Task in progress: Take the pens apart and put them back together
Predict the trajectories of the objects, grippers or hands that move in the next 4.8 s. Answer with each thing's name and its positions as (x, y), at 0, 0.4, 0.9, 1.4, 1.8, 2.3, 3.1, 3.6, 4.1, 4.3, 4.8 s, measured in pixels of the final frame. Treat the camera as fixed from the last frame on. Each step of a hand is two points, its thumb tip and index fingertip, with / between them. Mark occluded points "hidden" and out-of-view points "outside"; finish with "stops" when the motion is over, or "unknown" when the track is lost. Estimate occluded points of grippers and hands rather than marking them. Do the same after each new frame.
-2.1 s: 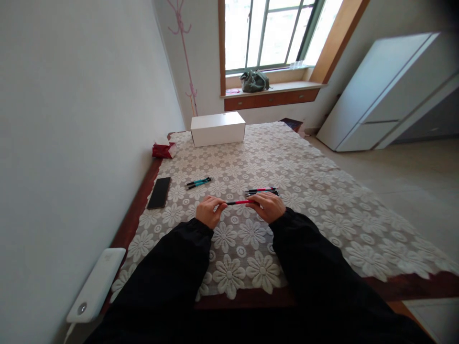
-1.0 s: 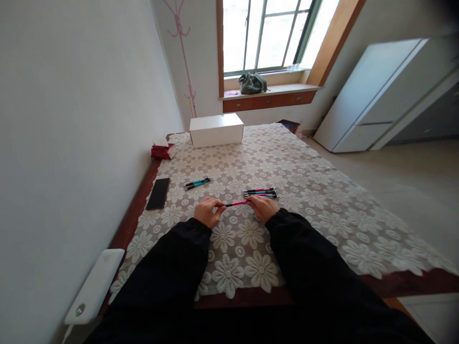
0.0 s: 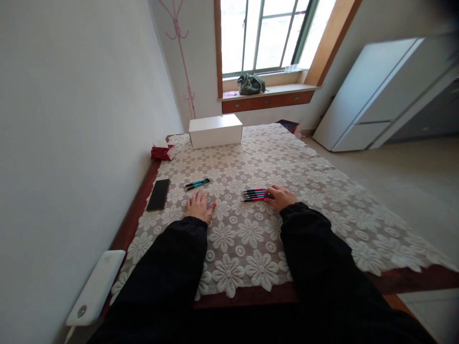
teal pen (main barrel): (198, 185) (198, 185) (201, 186) (222, 190) (224, 199) (230, 200) (233, 207) (236, 208) (232, 211) stops
left hand: (214, 203)/(207, 192) (210, 201)/(202, 189) (203, 194)/(201, 185) (219, 196)/(223, 191) (227, 198)/(223, 194) (236, 209)/(241, 204) (229, 212)/(229, 209) (234, 214)/(232, 214) (230, 214)/(230, 217) (230, 213)/(227, 220) (230, 213)/(226, 221)
right hand: (265, 199)/(264, 197) (258, 200)/(257, 196) (249, 202)/(248, 204) (232, 208)/(235, 210) (229, 216)/(230, 210) (232, 212)/(236, 214) (236, 208)/(238, 210) (235, 215)/(238, 216) (232, 215)/(236, 218) stops

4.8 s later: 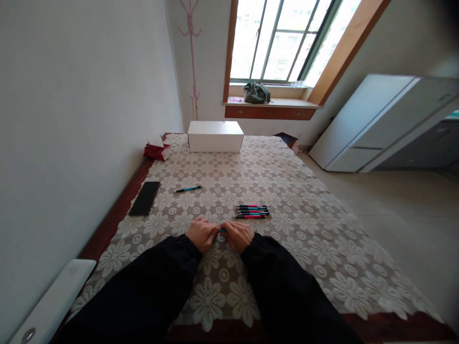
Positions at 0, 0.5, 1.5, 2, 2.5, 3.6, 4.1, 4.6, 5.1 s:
teal pen (main barrel): (222, 230) (224, 229) (221, 229) (226, 227) (230, 226) (231, 230) stops
black pen grip section: hidden hidden hidden (217, 227) (206, 227) (210, 226) (210, 229) (208, 231) (207, 233)
thin white ink refill: hidden hidden hidden hidden (220, 225) (222, 228) (221, 231) (223, 234) (225, 238)
left hand: (219, 230)/(214, 238) (219, 229)/(219, 231) (221, 231)/(220, 229) (218, 230)/(219, 229) (211, 227)/(212, 227) (208, 226)/(215, 228) (210, 231)/(216, 231) (215, 234)/(212, 234) (215, 239)/(213, 239)
right hand: (222, 234)/(223, 233) (221, 233)/(222, 229) (221, 232)/(220, 229) (227, 230)/(224, 228) (229, 230)/(224, 224) (230, 230)/(230, 232) (228, 232)/(230, 233) (231, 234)/(228, 231) (228, 230)/(227, 231)

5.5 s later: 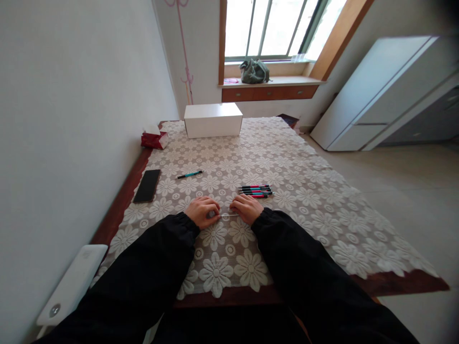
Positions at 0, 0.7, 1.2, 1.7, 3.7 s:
teal pen (main barrel): (235, 209) (234, 209) (238, 207) (235, 207) (244, 207)
left hand: (220, 217)/(217, 217) (211, 215)/(220, 211) (208, 208)/(215, 205) (218, 215)/(218, 214) (214, 209)/(215, 209)

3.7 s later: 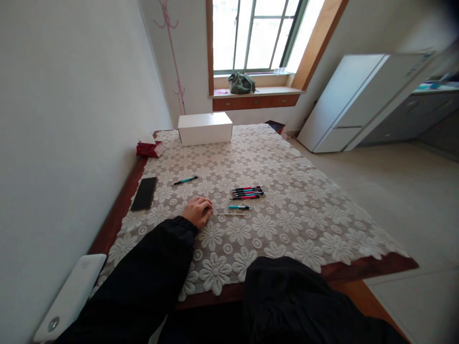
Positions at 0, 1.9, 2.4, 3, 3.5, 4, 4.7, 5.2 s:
thin white ink refill: (231, 214) (231, 214) (231, 214) (223, 215) (219, 216) (219, 214) (218, 212) (219, 210)

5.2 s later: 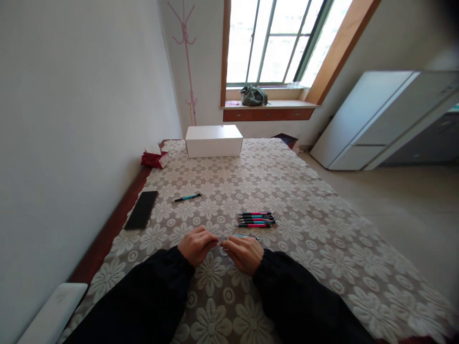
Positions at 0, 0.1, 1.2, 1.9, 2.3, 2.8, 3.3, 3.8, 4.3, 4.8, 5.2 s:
left hand: (216, 243)/(217, 244) (217, 244)/(219, 244) (219, 245)/(220, 245) (219, 246)/(221, 245) (220, 249)/(221, 245) (221, 251)/(221, 244) (211, 239)/(215, 237) (220, 249)/(220, 244) stops

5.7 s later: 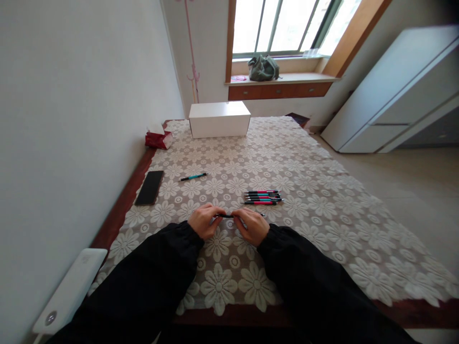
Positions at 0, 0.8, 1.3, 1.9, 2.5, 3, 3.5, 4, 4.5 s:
teal pen (main barrel): (259, 215) (259, 215) (259, 215) (259, 215) (248, 214) (249, 208) stops
black pen grip section: (225, 216) (226, 215) (224, 212) (223, 211) (221, 211) stops
right hand: (236, 219)/(230, 218) (238, 216)/(233, 215) (238, 214)/(236, 214) (237, 215)/(240, 214) (254, 214)/(244, 203) (247, 209)/(244, 208) (247, 210)/(238, 206) (245, 208)/(242, 208) (245, 209)/(242, 209)

